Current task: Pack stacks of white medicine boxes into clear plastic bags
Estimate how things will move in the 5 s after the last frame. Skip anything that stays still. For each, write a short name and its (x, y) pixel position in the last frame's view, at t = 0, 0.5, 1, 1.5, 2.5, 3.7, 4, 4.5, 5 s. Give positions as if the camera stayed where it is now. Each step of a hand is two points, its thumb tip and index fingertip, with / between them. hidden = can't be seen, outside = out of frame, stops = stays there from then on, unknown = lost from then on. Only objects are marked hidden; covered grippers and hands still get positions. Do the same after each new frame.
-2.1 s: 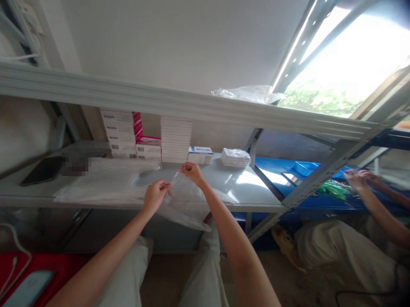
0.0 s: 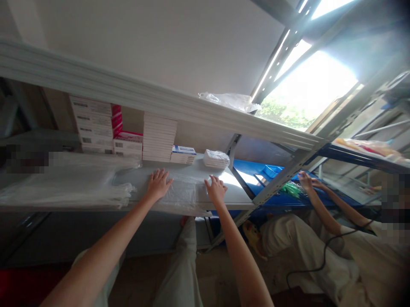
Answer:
flat clear plastic bag: (184, 192) (181, 189) (181, 184) (182, 186) (177, 184) (152, 181) (119, 166) (85, 174) (74, 175)
left hand: (171, 180)/(168, 174) (169, 178)/(166, 171) (171, 182)/(171, 172) (176, 190)/(170, 177) (160, 208)/(167, 196) unknown
right hand: (207, 180)/(209, 177) (200, 176)/(201, 176) (190, 173)/(188, 163) (188, 196)/(190, 186) (194, 206)/(202, 190) (154, 205)/(144, 192) (115, 193)/(102, 178) (56, 203)/(54, 191) (47, 212)/(54, 190)

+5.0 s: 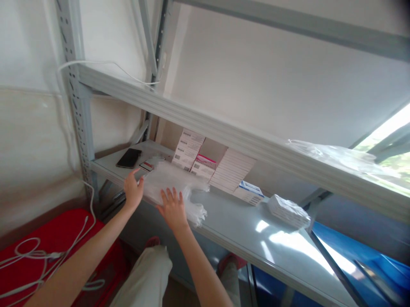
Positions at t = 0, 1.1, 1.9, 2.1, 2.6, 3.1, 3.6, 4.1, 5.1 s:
left hand: (143, 177)/(141, 170) (174, 180)/(178, 172) (171, 183)/(175, 175) (166, 179)/(170, 173) (164, 175)/(166, 167) (148, 179)/(149, 178) (150, 176)/(148, 177) (158, 170)/(157, 169) (165, 182)/(168, 175)
right hand: (156, 206)/(161, 190) (168, 196)/(172, 184) (172, 178)/(175, 169) (172, 176)/(175, 171) (188, 183)/(193, 178) (187, 181)/(192, 173) (165, 188)/(171, 177) (158, 202)/(163, 188) (164, 204)/(168, 190)

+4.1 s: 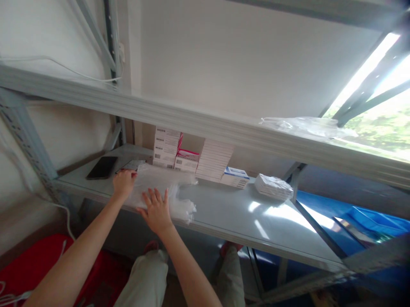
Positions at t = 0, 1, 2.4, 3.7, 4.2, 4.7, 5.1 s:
flat clear plastic bag: (159, 182) (157, 184) (157, 190) (145, 185) stops
stack of white and blue medicine boxes: (274, 188) (274, 188) (274, 188) (274, 188) (273, 187) (273, 188) (279, 196)
left hand: (137, 174)/(136, 174) (147, 186)/(150, 178) (149, 186)/(151, 177) (204, 182)/(205, 182) (234, 190)/(235, 192) (232, 190)/(234, 192) (284, 183)/(285, 178)
right hand: (138, 209)/(143, 193) (145, 209)/(149, 194) (161, 180)/(166, 172) (269, 198)/(266, 188) (286, 185)/(280, 177) (284, 180)/(280, 177) (290, 183)/(280, 181)

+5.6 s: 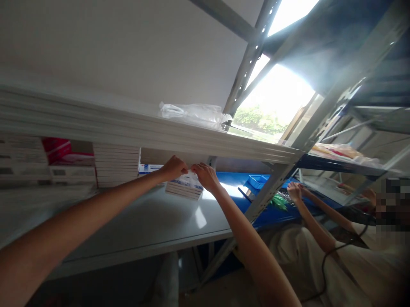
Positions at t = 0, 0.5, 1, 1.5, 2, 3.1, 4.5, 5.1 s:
crumpled clear plastic bag: (186, 182) (123, 201) (116, 204) (115, 205) (105, 212) (108, 213) (117, 213) (113, 222)
stack of white and blue medicine boxes: (185, 186) (121, 208) (115, 210) (115, 211) (107, 216) (107, 216) (119, 207) (117, 209)
left hand: (185, 171)/(186, 174) (121, 185)/(123, 188) (90, 191)/(93, 193) (101, 189)/(107, 185) (83, 197)/(99, 194) (79, 215)/(87, 212) (94, 189)/(110, 197) (76, 244)/(87, 230)
right hand: (196, 170)/(190, 172) (135, 183)/(133, 187) (145, 189)/(144, 189) (142, 194)/(140, 190) (138, 195)/(121, 187) (122, 231)/(119, 223) (130, 224)/(145, 187) (137, 244)/(137, 220)

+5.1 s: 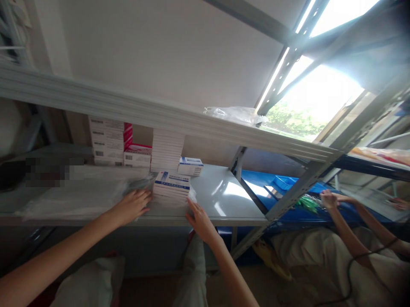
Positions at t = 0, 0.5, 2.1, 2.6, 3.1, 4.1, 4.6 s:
stack of white and blue medicine boxes: (172, 188) (172, 188) (172, 188) (172, 186) (175, 180) (187, 171) (207, 159)
left hand: (148, 207)/(152, 200) (155, 192)/(155, 175) (155, 198)/(161, 184) (158, 195)/(165, 173) (159, 189)/(166, 167) (173, 178)/(173, 154) (198, 168)/(194, 152)
right hand: (188, 215)/(186, 198) (193, 199)/(199, 187) (182, 203)/(187, 178) (182, 202)/(185, 183) (185, 196)/(188, 177) (198, 185)/(197, 169) (218, 170)/(212, 157)

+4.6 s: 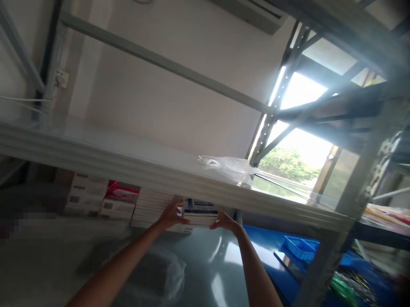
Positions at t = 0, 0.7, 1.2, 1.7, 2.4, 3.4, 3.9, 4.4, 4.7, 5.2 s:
stack of white and blue medicine boxes: (200, 212) (191, 208) (189, 207) (190, 207) (189, 206) (189, 207) (188, 206) (188, 206) (187, 206) (184, 208)
left hand: (189, 224)/(186, 202) (187, 211)/(193, 204) (182, 212)/(190, 204) (181, 211)/(189, 205) (181, 214)/(191, 205) (183, 211)/(192, 206) (181, 209)/(191, 205) (177, 212)/(189, 204) (178, 212)/(190, 203) (148, 248)/(151, 237)
right hand: (212, 228)/(206, 209) (197, 217)/(195, 211) (194, 220)/(192, 213) (194, 221)/(192, 216) (196, 219)/(193, 215) (195, 219)/(193, 217) (195, 219)/(194, 216) (195, 219)/(193, 216) (194, 219)/(193, 216) (199, 238)/(203, 231)

